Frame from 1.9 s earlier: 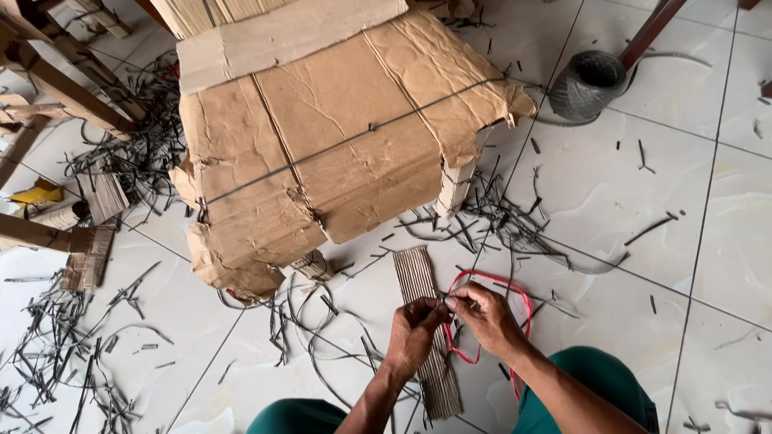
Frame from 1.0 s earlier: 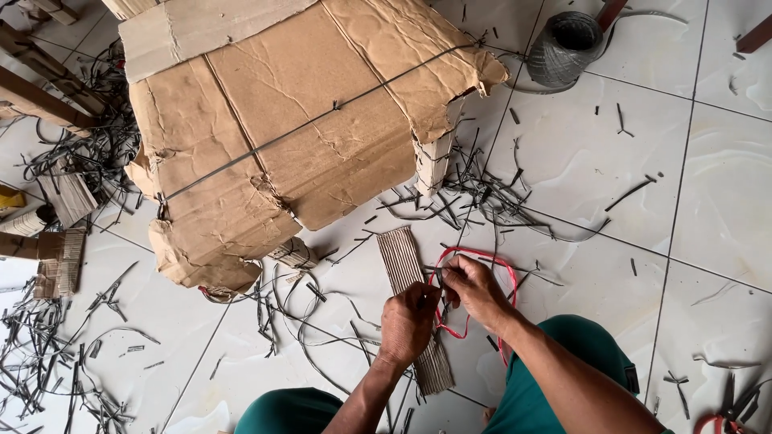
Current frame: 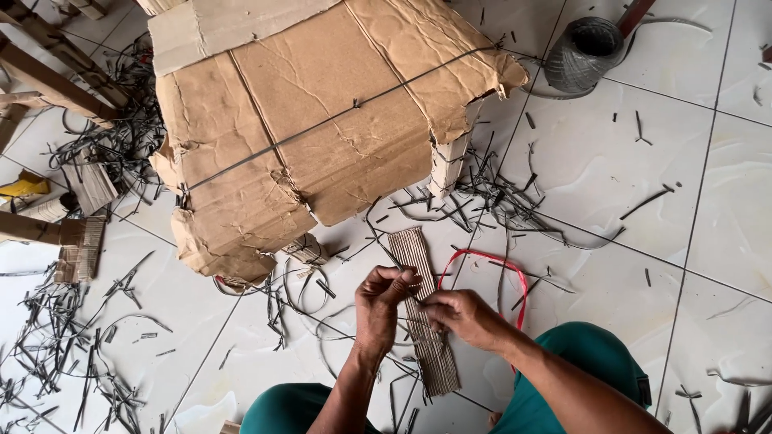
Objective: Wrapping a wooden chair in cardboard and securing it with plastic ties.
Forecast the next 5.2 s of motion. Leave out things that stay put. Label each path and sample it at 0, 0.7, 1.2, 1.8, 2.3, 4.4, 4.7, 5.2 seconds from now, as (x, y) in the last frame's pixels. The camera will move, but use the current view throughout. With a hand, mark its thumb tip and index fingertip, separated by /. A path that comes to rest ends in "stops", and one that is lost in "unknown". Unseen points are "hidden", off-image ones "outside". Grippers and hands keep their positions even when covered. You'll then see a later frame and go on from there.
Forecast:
cardboard-wrapped wooden chair: (323, 111) (323, 111) (323, 111) (323, 111) (323, 111) (304, 57) (302, 50) (278, 7)
length of grey plastic tie: (414, 293) (414, 286) (438, 275) (417, 250) (401, 226) hidden hidden hidden
left hand: (411, 272)/(405, 279) (384, 267)/(382, 269) (406, 275)/(400, 284) (273, 280)/(276, 285) (173, 275)/(187, 271) (118, 224)/(143, 200) (91, 204)/(125, 183) (78, 123)/(117, 117)
right hand: (426, 312)/(421, 319) (434, 297)/(428, 305) (481, 258)/(477, 272) (565, 224)/(559, 236) (603, 203)/(600, 205) (468, 173)/(467, 168) (476, 168)/(468, 162) (467, 100)/(457, 99)

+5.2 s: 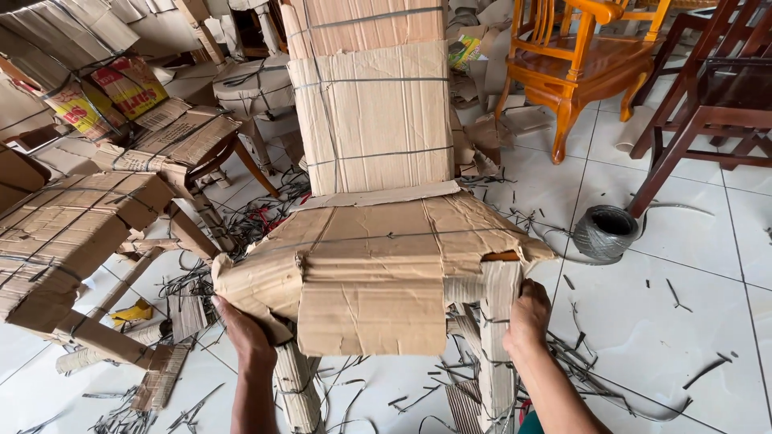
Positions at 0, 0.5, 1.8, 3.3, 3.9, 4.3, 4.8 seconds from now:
length of grey plastic tie: hidden hidden hidden (452, 322) (499, 373) (520, 368) (493, 431)
left hand: (214, 304)/(235, 291) (221, 284)/(246, 278) (295, 349)/(264, 347) (302, 335)/(315, 343) (402, 401)/(411, 409) outside outside/(467, 429)
right hand: (528, 286)/(519, 285) (515, 272)/(508, 270) (498, 313)/(501, 313) (606, 319)/(595, 324) (683, 328)/(676, 333) (642, 356)/(638, 362) (542, 416)/(540, 373)

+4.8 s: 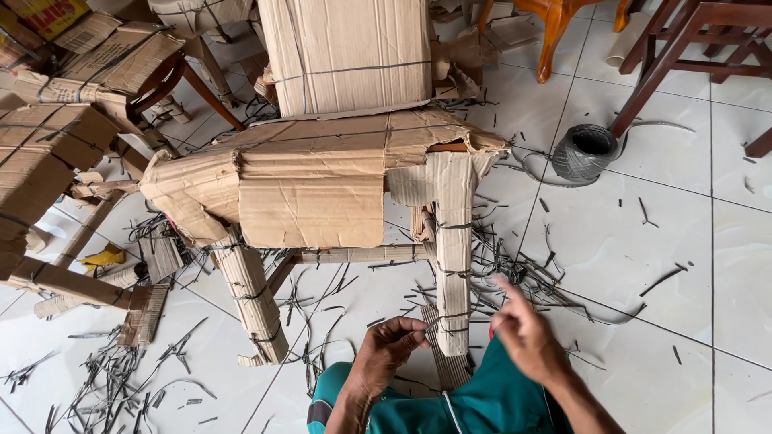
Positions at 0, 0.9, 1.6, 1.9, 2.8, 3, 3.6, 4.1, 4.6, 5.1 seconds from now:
length of grey plastic tie: (452, 330) (513, 353) (454, 269) (457, 270) (373, 286) (366, 289) (286, 289) (290, 280) stops
left hand: (421, 333)/(428, 329) (476, 381)/(481, 378) (436, 259)/(437, 240) (439, 258)/(442, 238) (312, 315)/(314, 314) (295, 320)/(297, 320) (221, 292)/(235, 294) (237, 270)/(252, 274) (262, 264)/(271, 265) (259, 264)/(266, 266)
right hand: (498, 317)/(499, 281) (543, 281)/(534, 266) (475, 259)/(466, 253) (465, 250)/(459, 249) (339, 327)/(324, 300) (307, 315)/(315, 316) (316, 268)/(322, 283) (305, 260)/(313, 270) (294, 270)/(299, 275) (294, 270)/(298, 275)

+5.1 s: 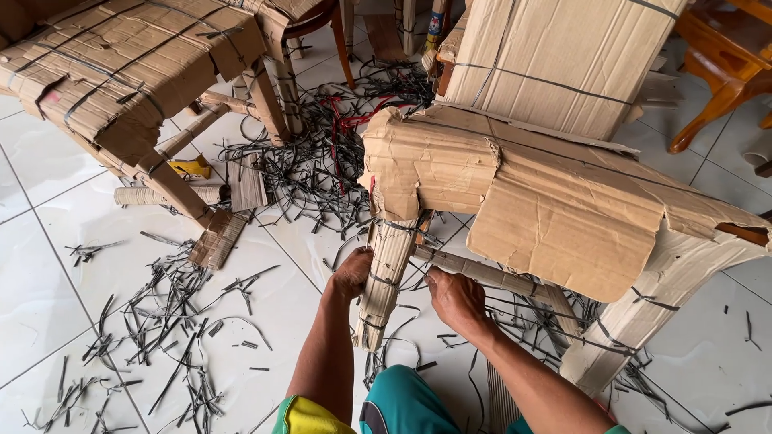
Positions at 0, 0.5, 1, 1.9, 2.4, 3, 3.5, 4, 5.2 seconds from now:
length of grey plastic tie: (417, 282) (417, 279) (413, 277) (420, 287) (443, 319) (397, 367) (423, 388) outside (613, 67)
left hand: (380, 256)/(385, 260) (384, 255)/(388, 259) (384, 255)/(388, 259) (365, 242)/(369, 248) (296, 261)/(305, 263) (228, 260)/(238, 259) (242, 269)/(254, 268) (250, 214)/(260, 215) (558, 48)/(574, 46)
right hand: (433, 282)/(431, 287) (431, 280)/(427, 284) (426, 273)/(426, 279) (448, 300)/(444, 284) (522, 353)/(515, 341) (598, 363)/(586, 345) (658, 394)/(630, 395) outside (673, 50)/(647, 43)

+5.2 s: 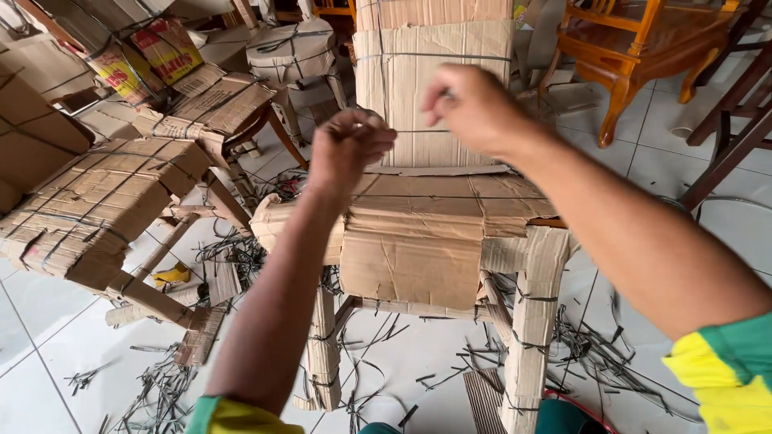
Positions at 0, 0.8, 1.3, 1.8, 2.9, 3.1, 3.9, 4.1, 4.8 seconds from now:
cardboard-wrapped wooden chair: (425, 199) (425, 199) (426, 187) (442, 225) (471, 260) (475, 249) (472, 242) (449, 238) (440, 239)
length of grey plastic tie: (413, 131) (406, 199) (413, 194) (435, 267) (492, 330) (492, 325) (497, 322) (488, 315) (463, 291)
left hand: (368, 126)/(374, 124) (281, 143)/(280, 144) (282, 170)/(278, 180) (252, 240)/(254, 250) (291, 381)/(300, 380) (287, 382)/(294, 386) (356, 300)/(366, 311) (344, 313)/(352, 321) (320, 298)/(332, 311)
right hand: (449, 109)/(428, 108) (510, 159)/(507, 137) (553, 203)/(547, 195) (587, 306)/(587, 272) (647, 325)/(644, 293) (638, 325)/(642, 279) (635, 293)/(634, 281) (628, 287)/(627, 276) (596, 241)/(592, 241)

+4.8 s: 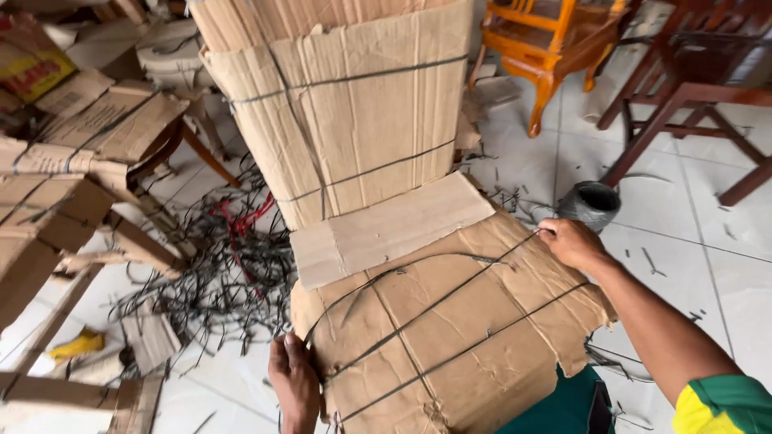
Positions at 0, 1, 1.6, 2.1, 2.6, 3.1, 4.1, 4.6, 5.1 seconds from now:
length of grey plastic tie: (434, 304) (407, 334) (330, 372) (305, 345) (299, 218) (400, 245) (403, 240) (388, 219) (341, 235)
left hand: (287, 340)/(302, 350) (264, 381)/(279, 390) (247, 385)/(257, 394) (269, 411)/(273, 411) (191, 339)/(197, 339) (283, 271)/(282, 256) (297, 264)/(303, 277) (239, 277)/(255, 289) (220, 290)/(236, 303)
right hand: (545, 235)/(541, 234) (486, 285)/(491, 289) (349, 357)/(361, 359) (321, 327)/(327, 331) (348, 198)/(346, 196) (296, 250)/(293, 254) (517, 204)/(521, 197) (502, 193)/(485, 176) (377, 231)/(357, 216)

